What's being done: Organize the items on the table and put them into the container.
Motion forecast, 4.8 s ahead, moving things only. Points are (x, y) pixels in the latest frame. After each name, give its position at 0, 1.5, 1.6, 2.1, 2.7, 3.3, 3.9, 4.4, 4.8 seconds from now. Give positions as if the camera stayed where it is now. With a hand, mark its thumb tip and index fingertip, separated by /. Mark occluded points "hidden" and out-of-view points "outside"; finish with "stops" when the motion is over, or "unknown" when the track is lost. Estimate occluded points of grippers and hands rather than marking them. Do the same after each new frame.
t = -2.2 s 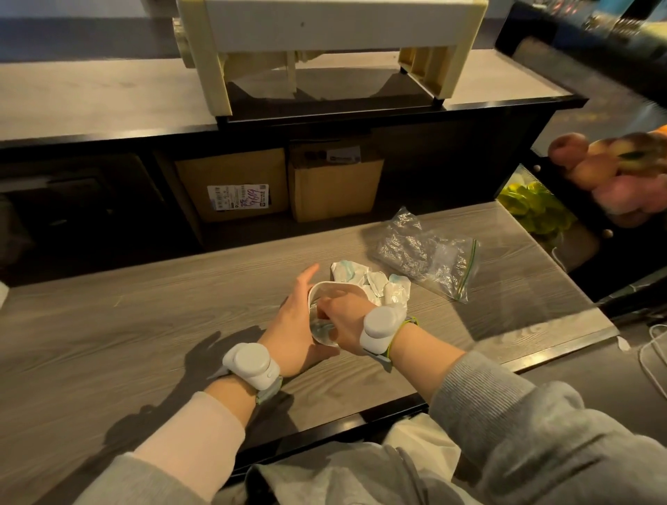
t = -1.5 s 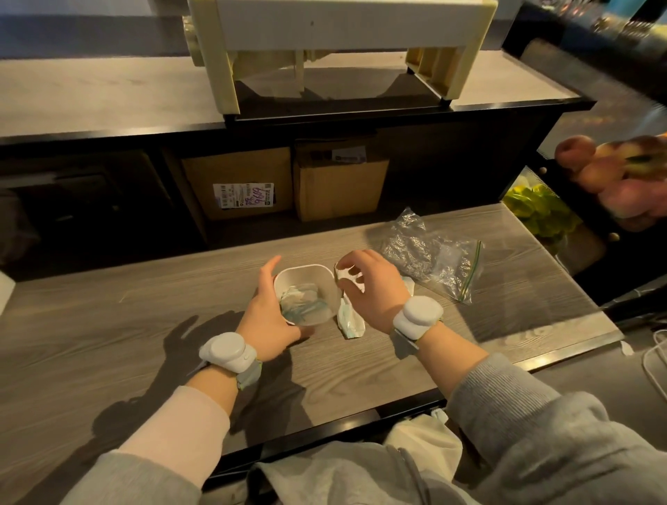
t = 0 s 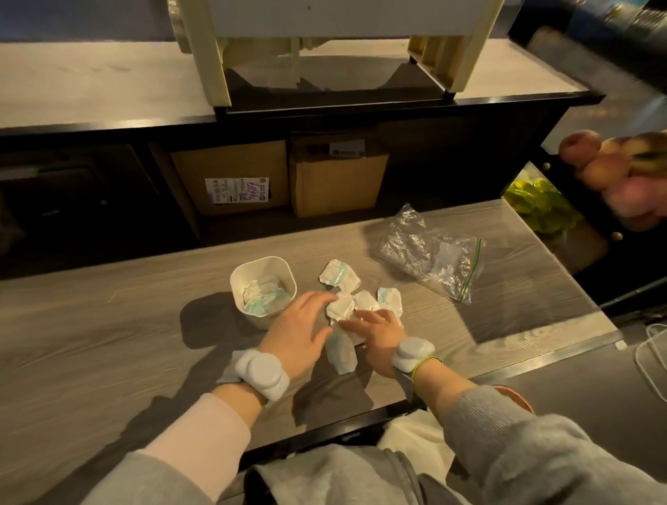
stack of white and teal packets: (341, 350) (331, 358) (332, 359) (334, 354) (327, 355) (308, 349) (301, 337) stops
left hand: (332, 326)/(338, 295) (327, 348)/(330, 336) (328, 349)/(332, 337) (328, 336)/(335, 331) (330, 353)/(327, 335) (318, 349)/(314, 334) (310, 342)/(305, 326) (310, 340)/(302, 326) (306, 341)/(298, 325)
right hand: (369, 347)/(341, 321) (382, 332)/(391, 319) (380, 335)/(388, 323) (362, 333)/(374, 325) (358, 313)/(367, 319) (374, 308)/(380, 302) (343, 309)/(349, 304) (336, 317)/(348, 304) (336, 321)/(337, 305)

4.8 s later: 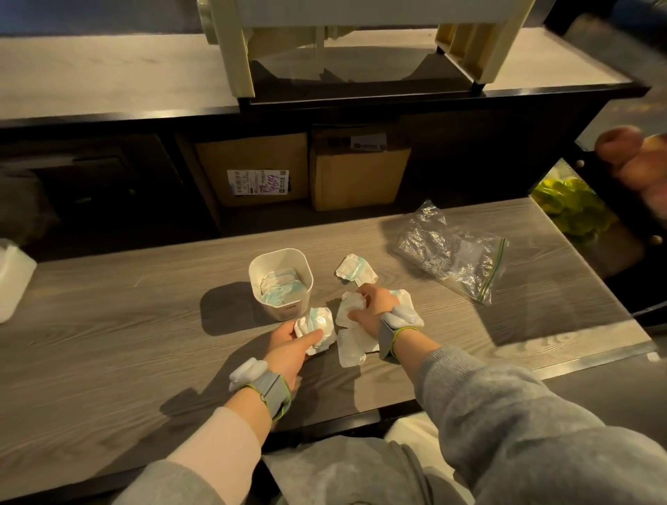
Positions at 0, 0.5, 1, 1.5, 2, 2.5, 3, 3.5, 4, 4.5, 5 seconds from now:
white plastic container: (281, 283) (281, 283) (281, 283) (281, 283) (281, 283) (281, 283) (281, 283) (281, 283) (291, 287) (333, 314) (341, 323)
stack of white and teal packets: (316, 329) (324, 327) (329, 332) (324, 331) (337, 327) (348, 319) (348, 307) (360, 298) (359, 292) (337, 306) (338, 320)
left hand: (321, 333)/(314, 318) (331, 332)/(328, 315) (333, 334)/(325, 319) (328, 330)/(319, 316) (339, 327)/(336, 313) (339, 313)/(344, 307) (348, 296)/(342, 286) (292, 319)/(262, 238) (298, 315)/(265, 254) (354, 350)/(322, 284) (361, 357)/(339, 289)
right hand: (352, 315)/(354, 300) (356, 315)/(362, 307) (383, 300)/(391, 302) (409, 306)/(416, 311) (353, 327)/(361, 320) (356, 321)/(347, 318) (351, 312)/(340, 303) (359, 304)/(355, 293) (356, 298)/(362, 284) (345, 299)/(341, 279) (353, 312)/(338, 297)

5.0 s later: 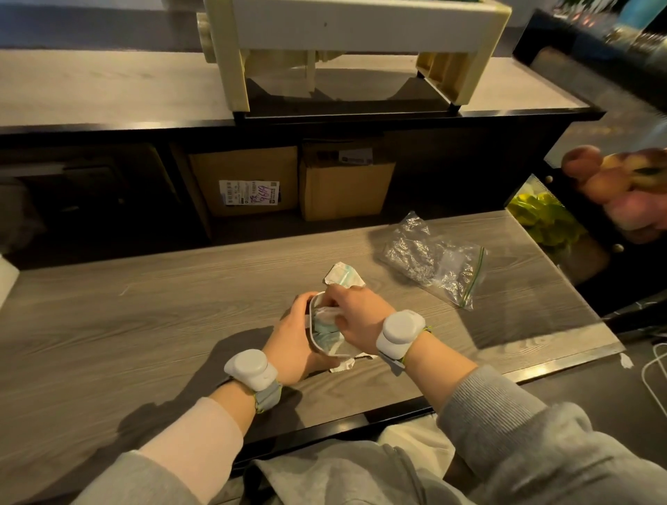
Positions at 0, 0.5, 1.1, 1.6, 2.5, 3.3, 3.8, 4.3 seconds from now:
white plastic container: (330, 325) (329, 325) (291, 297) (267, 287) stops
small bunch of white and teal packets: (345, 363) (345, 363) (345, 363) (345, 363) (349, 339) (348, 349) (351, 337) (353, 333)
left hand: (350, 358)/(328, 293) (350, 360)/(325, 294) (301, 332)/(274, 280) (278, 316)/(247, 268) (340, 359)/(332, 329) (332, 368)/(332, 337) (333, 361)/(329, 338) (323, 350)/(334, 330)
right hand: (342, 315)/(328, 301) (342, 314)/(327, 295) (351, 295)/(349, 284) (362, 322)/(360, 316) (355, 351)/(361, 320) (356, 357)/(348, 325) (357, 344)/(358, 323) (354, 342)/(352, 322)

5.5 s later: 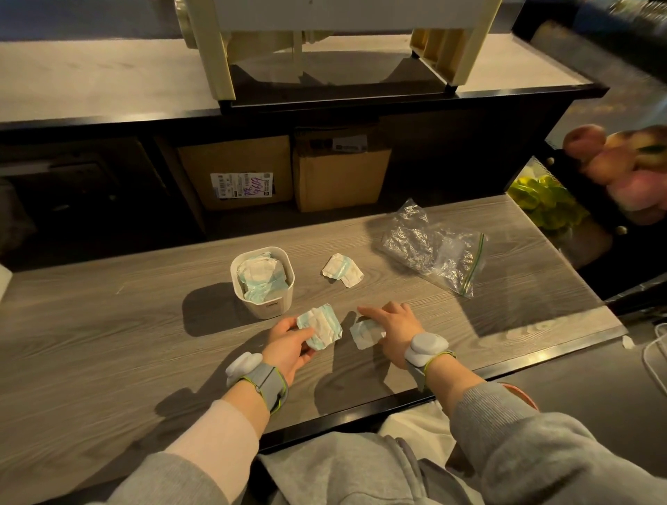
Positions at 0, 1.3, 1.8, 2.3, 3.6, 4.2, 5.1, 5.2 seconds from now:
small bunch of white and teal packets: (320, 326) (323, 319) (320, 321) (322, 323) (325, 320) (341, 310) (350, 292) (347, 293)
white packet with teal stripe: (342, 270) (336, 267) (353, 306) (353, 303) (356, 298) (344, 308) hidden hidden
left hand: (314, 332)/(311, 319) (320, 319)/(316, 309) (318, 324)/(313, 314) (320, 325)/(314, 315) (323, 321)/(319, 309) (340, 312)/(337, 297) (273, 317)/(251, 236) (271, 320)/(247, 238)
right hand: (387, 338)/(359, 309) (345, 285)/(340, 266) (380, 320)/(357, 319) (346, 322)/(365, 307) (360, 298)/(353, 293) (347, 308)/(338, 308) (354, 293)/(354, 286) (352, 295)/(350, 284)

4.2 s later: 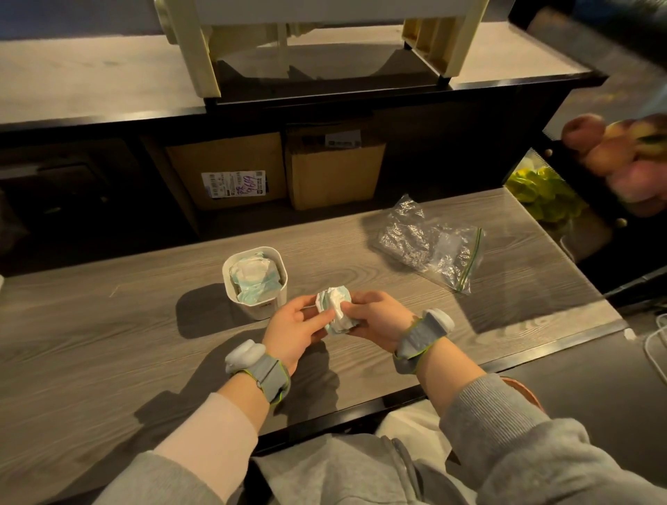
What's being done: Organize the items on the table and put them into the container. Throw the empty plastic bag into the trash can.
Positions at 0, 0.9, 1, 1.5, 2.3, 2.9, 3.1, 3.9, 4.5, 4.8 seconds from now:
white plastic container: (255, 282) (255, 282) (255, 282) (272, 292) (308, 305) (279, 267) (270, 252) (256, 233) stops
small bunch of white and teal packets: (335, 310) (343, 291) (340, 293) (321, 286) (306, 309) hidden hidden hidden hidden hidden
left hand: (334, 312)/(330, 297) (266, 318)/(242, 236) (264, 321)/(239, 238) (287, 323)/(255, 266) (324, 341)/(298, 277) (292, 299)/(261, 246) (282, 278)/(248, 235) (266, 247)/(236, 220) (306, 291)/(281, 279) (342, 270)/(322, 254)
right hand: (341, 307)/(332, 307) (348, 292)/(347, 286) (345, 295)/(343, 283) (323, 289)/(324, 272) (318, 316)/(301, 298) (320, 257)/(316, 257) (303, 263)/(290, 258) (287, 245)/(274, 234) (364, 252)/(353, 240) (456, 250)/(477, 256)

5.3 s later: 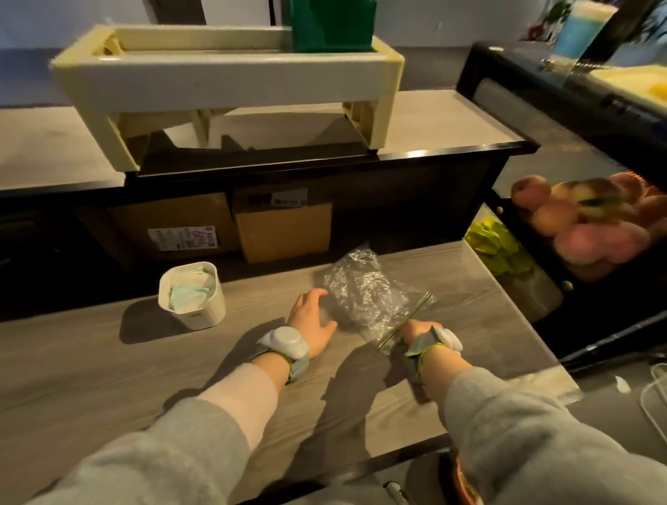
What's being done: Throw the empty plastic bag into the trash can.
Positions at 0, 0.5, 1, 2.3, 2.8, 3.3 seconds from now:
clear zip plastic bag: (372, 299) (371, 302) (428, 311) (560, 492) (505, 495) (490, 491)
left hand: (335, 321)/(325, 291) (373, 318)/(347, 283) (435, 311)/(422, 283) (554, 477)/(548, 474) (500, 481)/(492, 475) (479, 467)/(485, 469)

